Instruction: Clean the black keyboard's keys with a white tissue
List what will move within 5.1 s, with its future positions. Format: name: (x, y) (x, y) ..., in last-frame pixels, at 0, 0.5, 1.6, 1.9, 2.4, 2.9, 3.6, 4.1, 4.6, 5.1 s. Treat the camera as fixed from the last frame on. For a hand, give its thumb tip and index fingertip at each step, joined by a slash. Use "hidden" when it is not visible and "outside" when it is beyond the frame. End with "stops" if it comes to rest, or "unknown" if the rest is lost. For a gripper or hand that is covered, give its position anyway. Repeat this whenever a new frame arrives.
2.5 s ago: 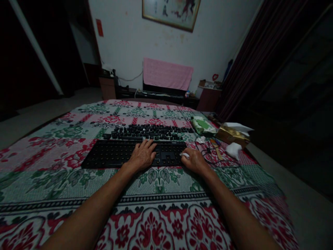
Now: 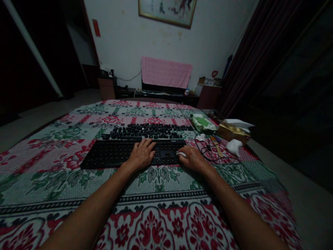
crumpled white tissue: (182, 154) (182, 153) (188, 153) (184, 157) (186, 155) (187, 156) (187, 156) (181, 157) (179, 154) (181, 152)
right hand: (181, 155)/(178, 154) (182, 154)/(178, 155) (185, 154)/(182, 156) (181, 157)/(177, 157) (185, 157)/(181, 158) (185, 158)/(182, 160) (185, 157)/(182, 158) (180, 158)/(178, 158) (178, 154)/(176, 152) (180, 152)/(178, 151)

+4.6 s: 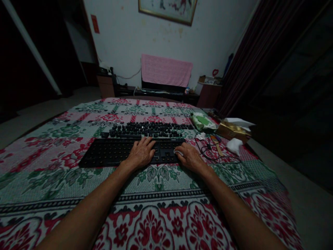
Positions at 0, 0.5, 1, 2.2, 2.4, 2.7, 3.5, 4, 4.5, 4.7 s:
crumpled white tissue: (179, 153) (180, 151) (179, 149) (178, 145) (176, 145) (177, 145) (184, 139) (177, 142) stops
right hand: (178, 153)/(175, 151) (179, 151)/(177, 150) (179, 148)/(177, 147) (176, 145)/(174, 144) (176, 145)/(174, 145) (178, 145)/(177, 145) (181, 139)/(179, 138) (177, 143)/(176, 143) (176, 145)/(174, 145) (176, 145)/(173, 144)

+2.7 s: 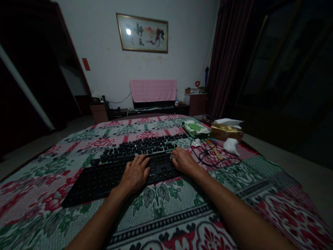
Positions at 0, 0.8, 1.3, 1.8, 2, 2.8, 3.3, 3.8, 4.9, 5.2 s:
crumpled white tissue: (173, 158) (178, 150) (172, 155) (171, 157) (171, 157) (173, 158) (184, 151) (178, 156) (167, 153) (167, 144)
left hand: (148, 168)/(149, 159) (148, 168)/(149, 159) (148, 168)/(149, 159) (148, 168)/(150, 159) (149, 168)/(150, 159) (149, 168)/(150, 159) (149, 168)/(150, 159) (149, 168)/(150, 159) (161, 161)/(163, 151) (168, 152)/(169, 145)
right hand: (174, 157)/(173, 157) (175, 150)/(174, 150) (172, 155)/(171, 155) (171, 158)/(169, 158) (171, 158)/(169, 158) (172, 157)/(170, 157) (181, 150)/(179, 151) (178, 155)/(176, 156) (166, 150)/(165, 150) (167, 144)/(165, 142)

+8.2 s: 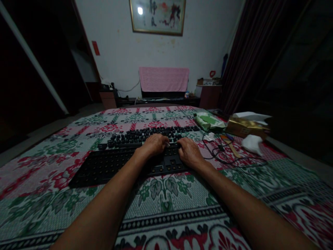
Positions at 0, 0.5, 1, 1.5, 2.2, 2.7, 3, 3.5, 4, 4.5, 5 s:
left hand: (164, 144)/(167, 144) (165, 144)/(167, 143) (165, 144)/(166, 144) (172, 147)/(172, 147) (164, 146)/(167, 146) (164, 149)/(165, 150) (169, 151)/(170, 151) (174, 151)/(174, 150) (173, 151)/(174, 151) (167, 150)/(168, 151) (170, 151)/(170, 153)

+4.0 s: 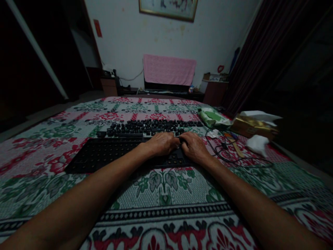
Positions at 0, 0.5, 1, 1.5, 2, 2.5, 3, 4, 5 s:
crumpled white tissue: (171, 144) (170, 144) (172, 144) (174, 144) (177, 143) (175, 146) (173, 150) (174, 157) (175, 158)
left hand: (175, 144)/(176, 145) (169, 143)/(170, 145) (172, 145)/(171, 147) (173, 144)/(173, 146) (174, 144)/(176, 144) (176, 143)/(175, 143) (171, 149)/(171, 151) (174, 156)/(172, 155) (174, 155)/(172, 155)

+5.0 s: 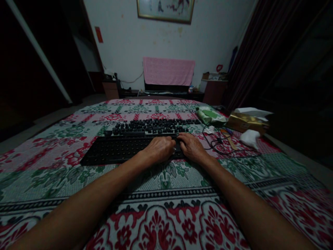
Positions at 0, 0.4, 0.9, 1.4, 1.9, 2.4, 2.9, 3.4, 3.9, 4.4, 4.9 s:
crumpled white tissue: (174, 151) (169, 150) (171, 153) (178, 152) (178, 152) (179, 151) (166, 133) (164, 130) (171, 133) (176, 126) (155, 134)
left hand: (173, 149)/(172, 149) (169, 149)/(169, 150) (171, 153)/(171, 152) (178, 152)/(178, 150) (178, 152)/(177, 151) (177, 150)/(178, 149) (167, 135)/(169, 128) (156, 132)/(160, 126) (150, 137)/(152, 136) (153, 138)/(154, 137) (147, 138)/(150, 137)
right hand: (182, 142)/(177, 138) (182, 142)/(177, 138) (182, 142)/(177, 139) (182, 142)/(177, 139) (184, 142)/(177, 139) (184, 142)/(177, 139) (174, 135)/(170, 136) (166, 129)/(166, 125) (171, 132)/(169, 129) (174, 125)/(172, 125) (161, 135)/(156, 132)

